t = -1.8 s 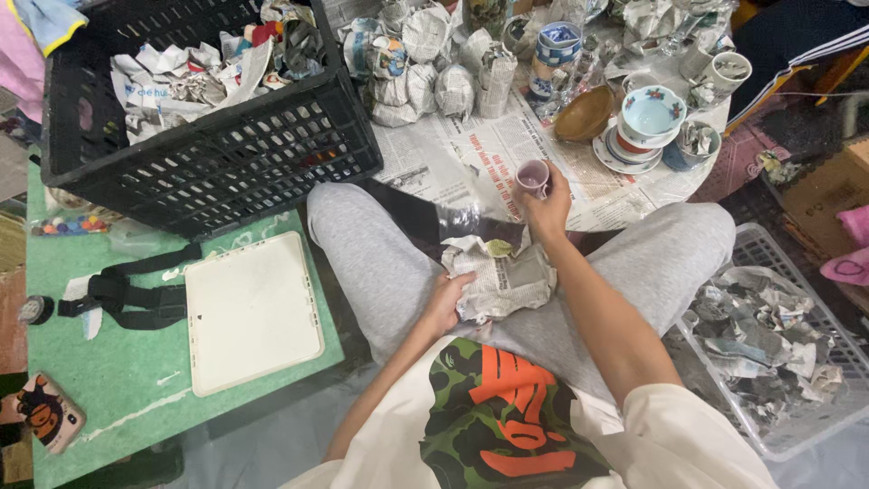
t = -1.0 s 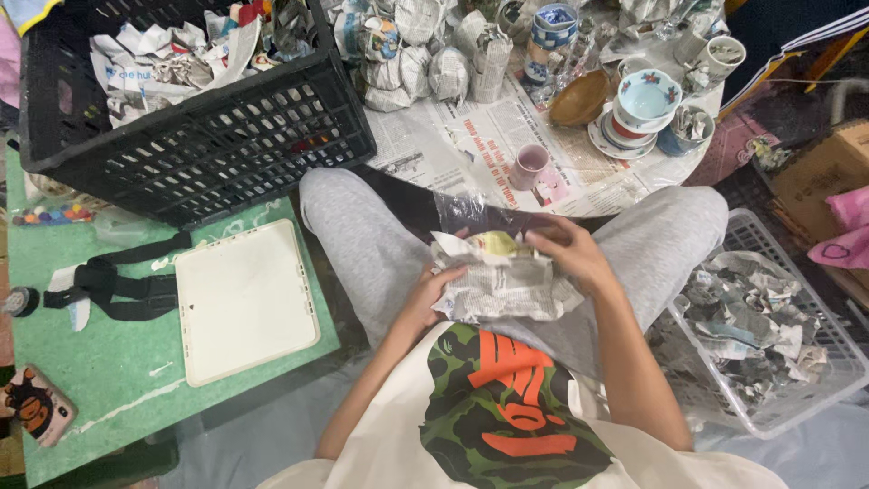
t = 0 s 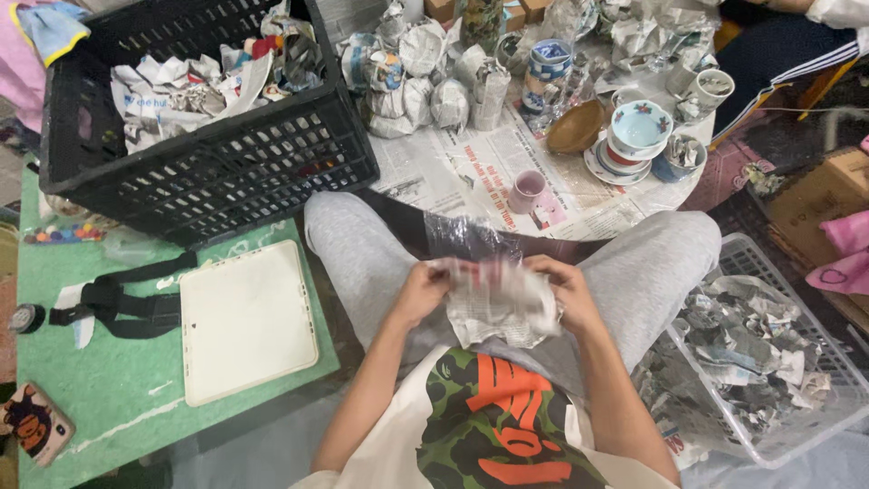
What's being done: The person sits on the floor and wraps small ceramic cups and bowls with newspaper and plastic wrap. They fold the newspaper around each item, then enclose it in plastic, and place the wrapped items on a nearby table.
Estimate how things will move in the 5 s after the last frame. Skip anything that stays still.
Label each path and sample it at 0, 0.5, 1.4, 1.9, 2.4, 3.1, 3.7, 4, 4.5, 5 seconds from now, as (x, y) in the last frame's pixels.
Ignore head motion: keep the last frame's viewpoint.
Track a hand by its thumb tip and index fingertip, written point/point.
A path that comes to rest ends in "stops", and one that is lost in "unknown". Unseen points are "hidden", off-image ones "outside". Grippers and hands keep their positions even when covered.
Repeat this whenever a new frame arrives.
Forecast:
newspaper piece with yellow and red print: (500, 299) (495, 327) (501, 294) (497, 307) (487, 288) (488, 294) (496, 299) (489, 296) (496, 309) (488, 307)
left hand: (457, 283)/(468, 270) (461, 287)/(477, 268) (478, 292)/(483, 262) (449, 303)/(466, 287) (463, 275)/(467, 262) (463, 271)/(477, 268) (484, 295)/(480, 276) (483, 294)/(478, 275) (481, 293)/(495, 295) (478, 299)/(484, 289)
right hand: (532, 289)/(527, 274) (530, 299)/(520, 301) (532, 298)/(531, 288) (546, 312)/(537, 308) (530, 309)/(511, 298) (505, 312)/(507, 290) (517, 300)/(516, 274) (503, 306)/(503, 282) (519, 310)/(503, 299) (502, 324)/(493, 298)

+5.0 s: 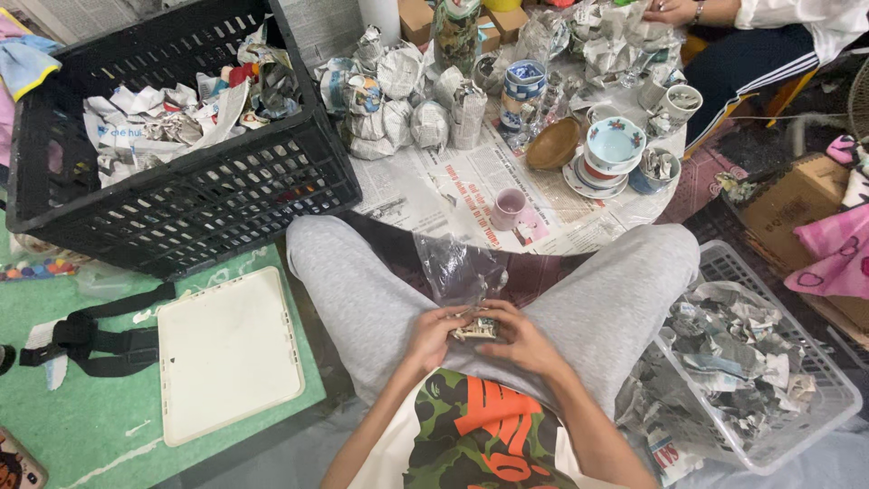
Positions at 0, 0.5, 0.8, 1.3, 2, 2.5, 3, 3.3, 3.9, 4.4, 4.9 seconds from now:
small pink cup: (508, 209) (508, 209) (508, 209) (508, 209) (508, 209) (508, 209) (499, 212) (500, 208) (501, 188) (506, 137) (502, 140)
newspaper piece with yellow and red print: (475, 327) (480, 325) (476, 317) (487, 305) (498, 291) (507, 200) (503, 200) (501, 199) hidden hidden hidden
right hand: (490, 344)/(479, 319) (491, 317)/(489, 305) (487, 329)/(486, 307) (494, 314)/(492, 302) (510, 290)/(508, 280) (514, 206)/(511, 194) (509, 199)/(503, 195) (508, 199)/(502, 201) (500, 195)/(502, 177) (507, 154)/(506, 134) (502, 158)/(504, 135)

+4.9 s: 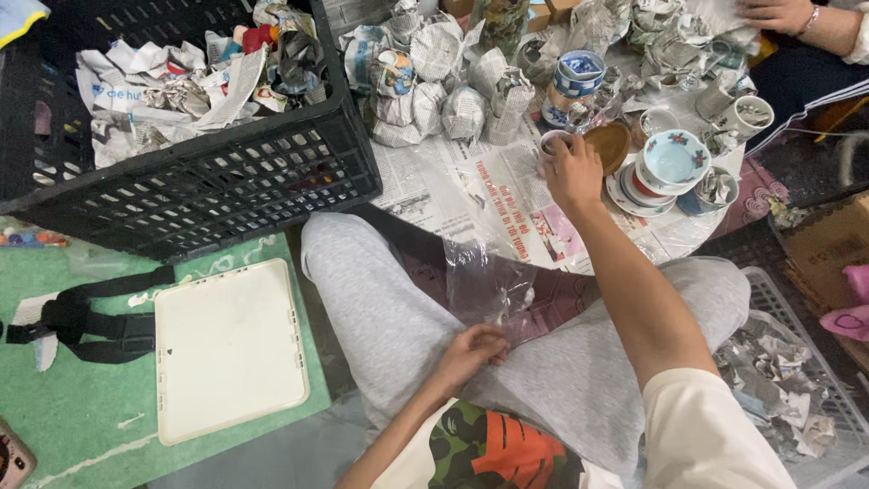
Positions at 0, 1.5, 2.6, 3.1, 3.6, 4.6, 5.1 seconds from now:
newspaper sheet with blue headline: (508, 110) (500, 116) (491, 309) (489, 308) (500, 312) (531, 307) (523, 305)
left hand: (501, 343)/(504, 333) (500, 341)/(503, 334) (487, 308)/(499, 305) (492, 311)/(496, 305) (490, 309)/(497, 305) (487, 308)/(493, 299) (486, 306)/(495, 297)
right hand: (547, 167)/(553, 141) (501, 133)/(503, 91) (504, 319)/(526, 291) (520, 312)/(517, 309) (542, 309)/(538, 307) (591, 294)/(607, 282) (562, 304)/(577, 295)

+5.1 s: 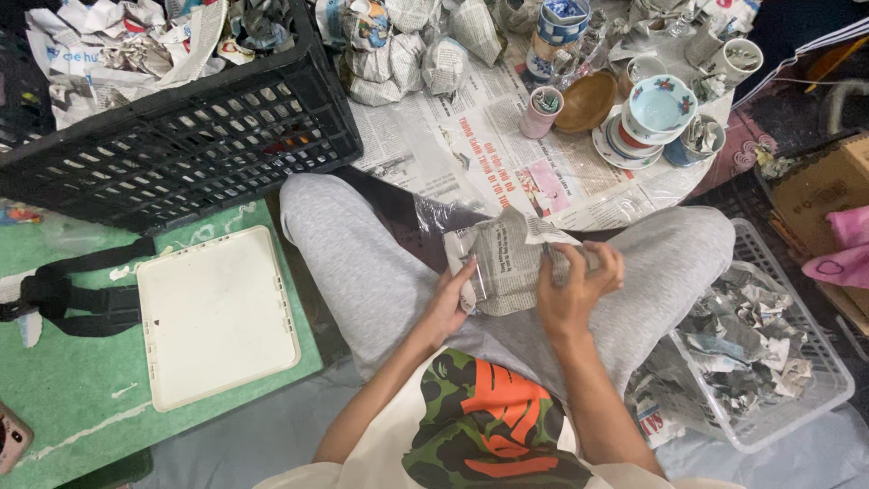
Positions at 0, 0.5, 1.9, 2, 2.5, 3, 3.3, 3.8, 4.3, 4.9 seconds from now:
newspaper sheet with blue headline: (509, 262) (505, 263) (498, 268) (497, 274) (470, 247) (460, 252) (460, 257) (489, 284) (479, 304) (482, 298)
clear drinking glass: hidden hidden hidden hidden (519, 241) (530, 165) (533, 170) (540, 171) stops
left hand: (472, 262)/(481, 254) (470, 259)/(477, 252) (455, 258)/(480, 256) (462, 263)/(488, 265) (451, 255)/(456, 250) (431, 252)/(439, 248) (433, 252)/(441, 247) (475, 265)/(470, 244) (486, 291)/(487, 262) (464, 282)/(468, 241)
right hand: (546, 256)/(561, 246) (513, 269)/(520, 254) (505, 279)/(506, 256) (506, 283)/(499, 263) (512, 254)/(518, 224) (511, 184)/(542, 156) (510, 186)/(552, 157) (535, 265)/(532, 251) (510, 301)/(503, 280) (533, 274)/(530, 268)

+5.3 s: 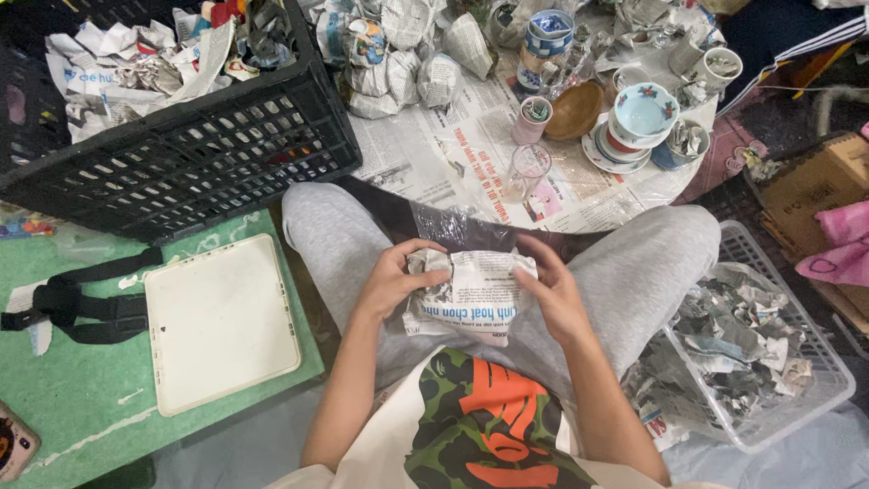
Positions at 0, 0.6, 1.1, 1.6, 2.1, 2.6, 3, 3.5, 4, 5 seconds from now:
newspaper sheet with blue headline: (467, 293) (475, 294) (486, 305) (483, 268) (485, 286) (481, 292) (480, 278) (475, 301) (485, 261) (481, 290)
left hand: (446, 275)/(445, 252) (430, 255)/(433, 252) (456, 290)/(454, 248) (470, 262)/(473, 256) (450, 274)/(460, 269) (439, 276)/(455, 279) (435, 272)/(467, 269) (459, 302)/(475, 290) (468, 269)/(479, 254) (471, 279)/(476, 270)
right hand: (517, 274)/(519, 250) (520, 275)/(522, 270) (511, 266)/(514, 253) (505, 275)/(526, 229) (510, 284)/(507, 264) (513, 282)/(506, 277) (512, 266)/(500, 259) (494, 292)/(492, 258) (496, 274)/(496, 254) (506, 282)/(488, 273)

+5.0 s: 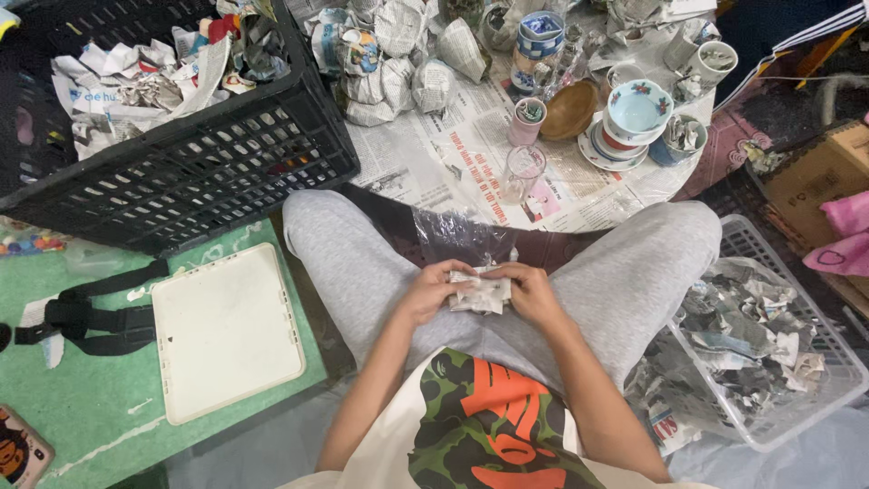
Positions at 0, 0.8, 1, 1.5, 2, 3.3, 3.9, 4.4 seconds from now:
newspaper sheet with blue headline: (479, 291) (483, 285) (490, 292) (482, 302) (494, 263) (521, 159) (489, 58) hidden
clear drinking glass: (523, 173) (523, 173) (523, 173) (523, 173) (523, 173) (518, 165) (487, 62) (487, 66)
left hand: (469, 280)/(474, 270) (471, 286)/(478, 273) (474, 296)/(485, 284) (477, 313)/(484, 305) (475, 287)/(470, 266) (474, 282)/(473, 268) stops
right hand: (505, 282)/(486, 273) (495, 288)/(498, 264) (500, 288)/(496, 279) (498, 292)/(492, 270) (512, 258)/(511, 247) (501, 185)/(515, 156) (477, 89)/(487, 62) (471, 93)/(495, 56)

